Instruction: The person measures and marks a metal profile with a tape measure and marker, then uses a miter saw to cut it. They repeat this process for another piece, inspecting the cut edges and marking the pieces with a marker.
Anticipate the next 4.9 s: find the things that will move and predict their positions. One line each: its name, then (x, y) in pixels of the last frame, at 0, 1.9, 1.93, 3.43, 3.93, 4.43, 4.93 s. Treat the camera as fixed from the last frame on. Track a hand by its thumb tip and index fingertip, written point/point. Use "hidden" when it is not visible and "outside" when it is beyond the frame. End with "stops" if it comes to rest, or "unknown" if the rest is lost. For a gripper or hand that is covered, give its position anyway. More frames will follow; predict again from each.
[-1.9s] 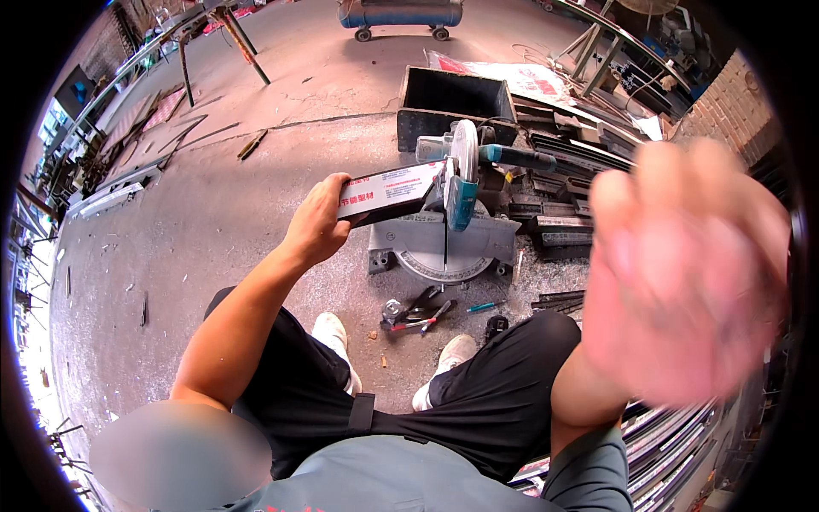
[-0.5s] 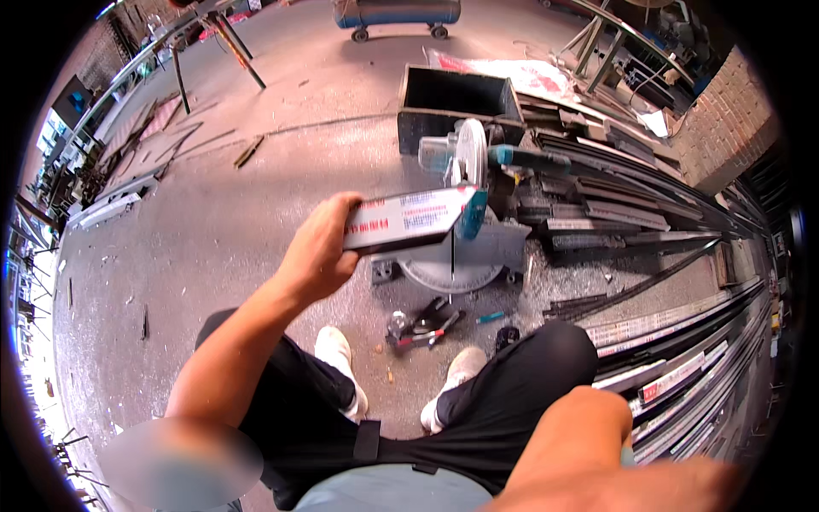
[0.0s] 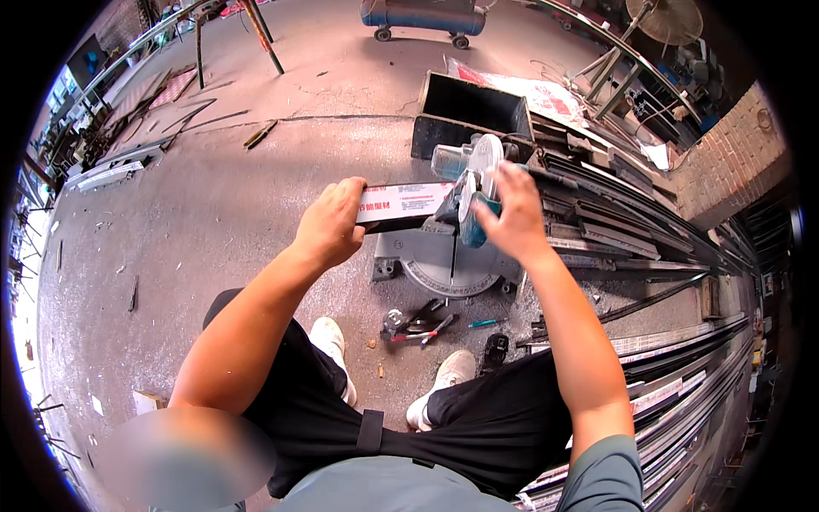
short metal profile with white printed film: (397, 206) (446, 234) stops
left hand: (357, 223)/(362, 189) (425, 233)/(433, 213) (425, 232)/(432, 213) (429, 233)/(431, 220) stops
right hand: (482, 208)/(492, 175) (509, 195)/(535, 210) (508, 199)/(536, 213) (505, 218)/(537, 229) stops

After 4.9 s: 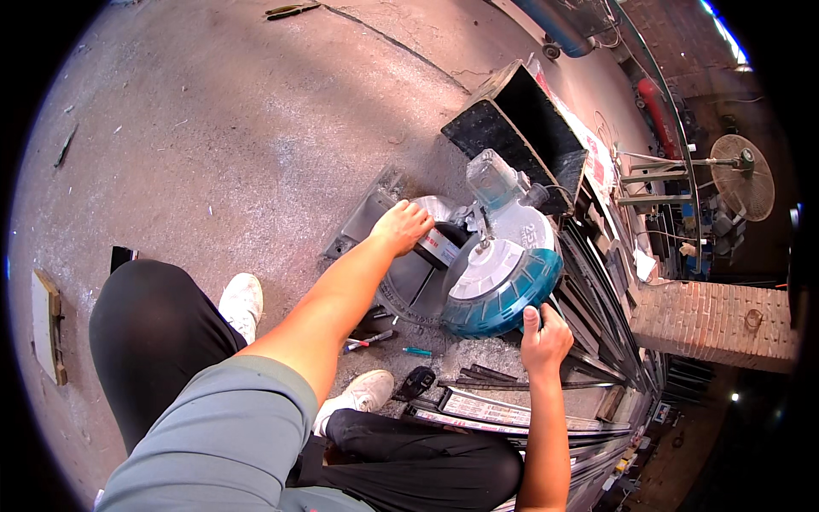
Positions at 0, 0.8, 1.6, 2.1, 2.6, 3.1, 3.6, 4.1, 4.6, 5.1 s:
short metal profile with white printed film: (436, 244) (436, 244) (436, 243) (437, 243) (437, 243) (436, 242) (434, 243) (431, 240) (426, 236) (424, 233)
teal and silver miter saw: (494, 268) (494, 267) (494, 267) (494, 266) (493, 266) (493, 267) (489, 269) (484, 272) (482, 274) (470, 273)
right hand: (524, 307)/(539, 325) (525, 306)/(538, 325) (525, 305)/(539, 325) (525, 305)/(538, 326) (524, 306)/(538, 326) (522, 307)/(536, 325) (513, 312)/(527, 326) (490, 320)/(506, 329) (489, 321)/(488, 339) (463, 330)/(459, 340)

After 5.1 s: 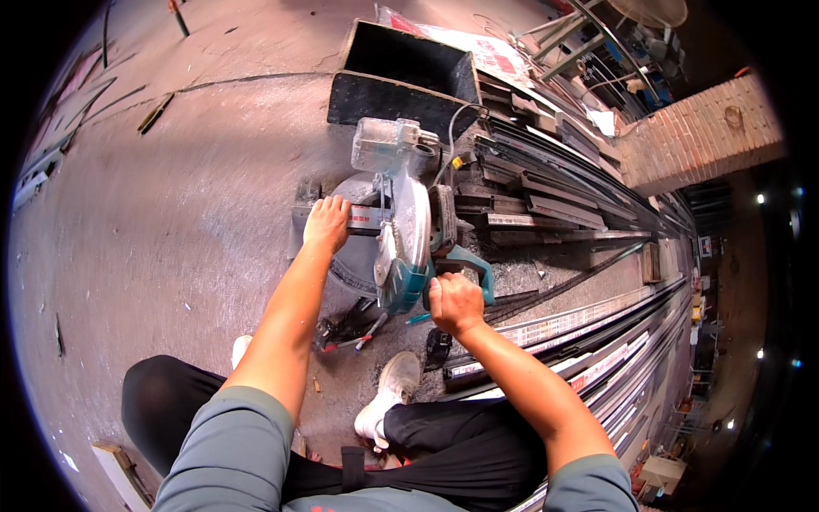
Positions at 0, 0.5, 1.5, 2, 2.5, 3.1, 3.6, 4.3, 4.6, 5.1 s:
short metal profile with white printed film: (361, 219) (353, 216) (247, 171) (210, 124) (237, 87) (189, 108) (235, 125) (319, 191) (363, 183) (397, 185)
teal and silver miter saw: (403, 230) (397, 232) (415, 186) (418, 178) (406, 208) stops
left hand: (341, 221)/(344, 208) (339, 224)/(340, 207) (213, 181)/(222, 146) (193, 149)/(182, 99) (233, 130)/(200, 100) (198, 126)/(175, 116) (227, 150)/(197, 110) (281, 210)/(302, 133) (318, 214)/(336, 127) (356, 228)/(357, 123)
right hand: (431, 282)/(437, 292) (418, 289)/(424, 292) (477, 123)/(473, 136) (489, 133)/(487, 132) (490, 151)/(489, 129) (371, 200)/(375, 180) (376, 219)/(383, 200) (355, 250)/(389, 174) (385, 239)/(409, 197) (441, 226)/(453, 192)

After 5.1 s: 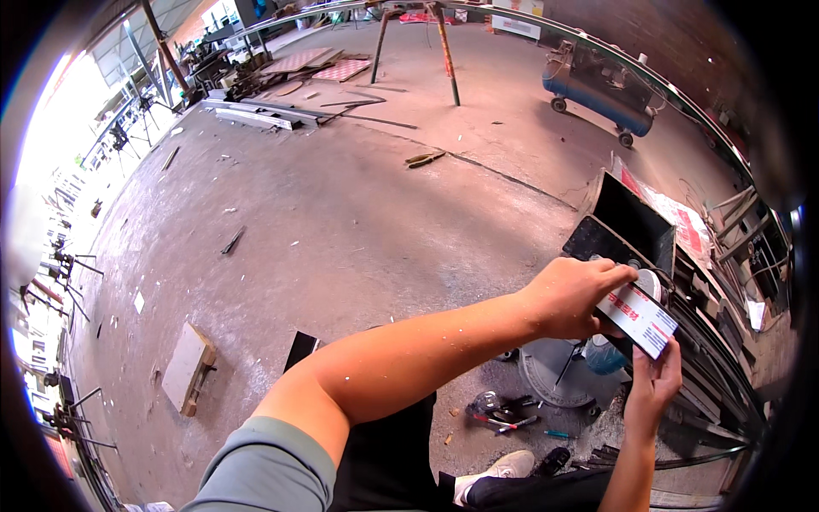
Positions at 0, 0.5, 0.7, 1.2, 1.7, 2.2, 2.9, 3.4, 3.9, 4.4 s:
short metal profile with white printed film: (632, 316) (648, 316) (652, 320) (650, 325) (637, 308) (636, 319) (629, 324) (595, 344) (589, 357) (579, 326)
left hand: (605, 330)/(633, 275) (609, 332)/(636, 278) (613, 333)/(638, 279) (616, 365)/(674, 302) (647, 404)/(679, 358) (634, 456)/(630, 436) (611, 356)/(648, 300) (559, 359)/(599, 311) (561, 370)/(586, 330) (567, 349)/(586, 304)
right hand: (640, 349)/(652, 332) (657, 348)/(668, 332) (657, 350)/(667, 335) (644, 350)/(655, 337) (652, 362)/(668, 341) (651, 353)/(662, 339) (630, 353)/(647, 338) (592, 365)/(614, 347) (591, 371)/(609, 355) (624, 353)/(640, 330)

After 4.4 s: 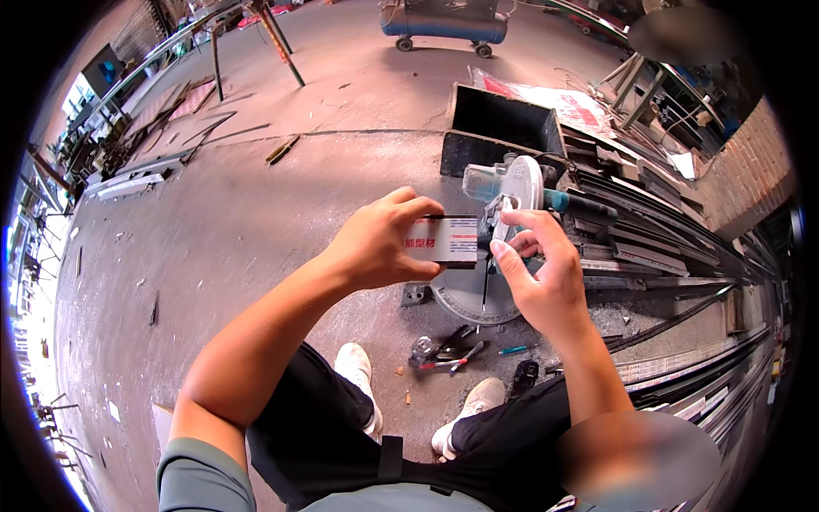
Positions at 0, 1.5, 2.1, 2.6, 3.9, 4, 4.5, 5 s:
short metal profile with white printed film: (439, 241) hidden hidden (452, 166) (349, 138) (352, 136) (369, 144) (354, 135)
black marker: hidden hidden hidden hidden (448, 262) (428, 269) (404, 241) (411, 248)
left hand: (436, 270)/(437, 216) (475, 199)/(472, 179) (519, 205)/(513, 182) (448, 200)/(436, 153) (330, 131)/(379, 141) (334, 125)/(383, 141) (353, 132)/(383, 157) (342, 125)/(378, 143)
right hand: (499, 248)/(508, 217) (453, 364)/(456, 356) (462, 366)/(465, 363) (444, 379)/(448, 373) (416, 250)/(416, 234) (406, 263)/(403, 246) (414, 282)/(402, 260) (410, 268)/(401, 249)

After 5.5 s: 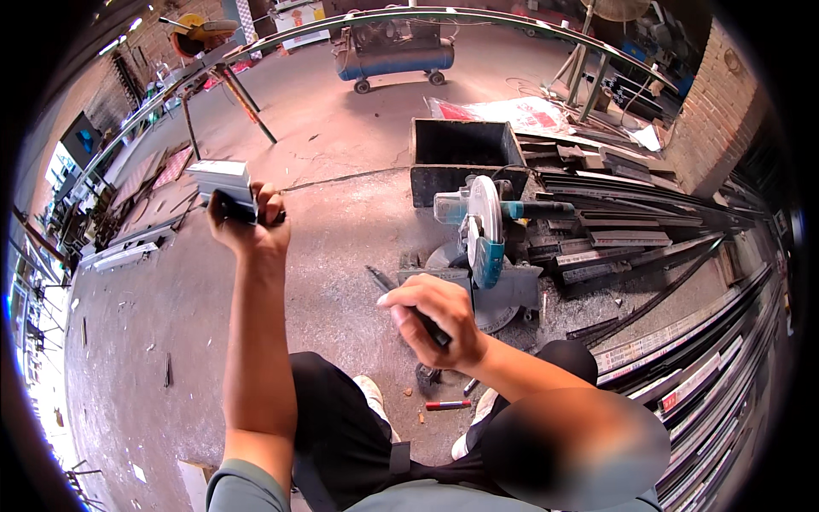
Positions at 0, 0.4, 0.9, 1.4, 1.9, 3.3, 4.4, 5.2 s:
short metal profile with white printed film: (227, 189) (352, 195) (349, 226) (428, 265) (447, 267) (443, 265) (319, 365) (309, 376)
black marker: (412, 308) (427, 269) (367, 311) (511, 263) (483, 285) (506, 271) (559, 252) (524, 275)
longer black metal profile with printed film: (246, 433) (246, 433) (246, 433) (246, 433) (246, 433) (246, 433) (246, 433) (271, 430)
left hand: (212, 190)/(240, 178) (351, 204)/(336, 186) (332, 235)/(327, 210) (409, 291)/(414, 246) (434, 296)/(436, 249) (431, 293)/(430, 247) (336, 373)/(314, 370) (310, 449)/(289, 451)
right hand: (399, 308)/(388, 301) (433, 278)/(417, 257) (371, 304)/(369, 292) (487, 267)/(489, 251) (464, 286)/(462, 269) (487, 266)/(485, 255) (548, 249)/(544, 236) (511, 275)/(506, 257)

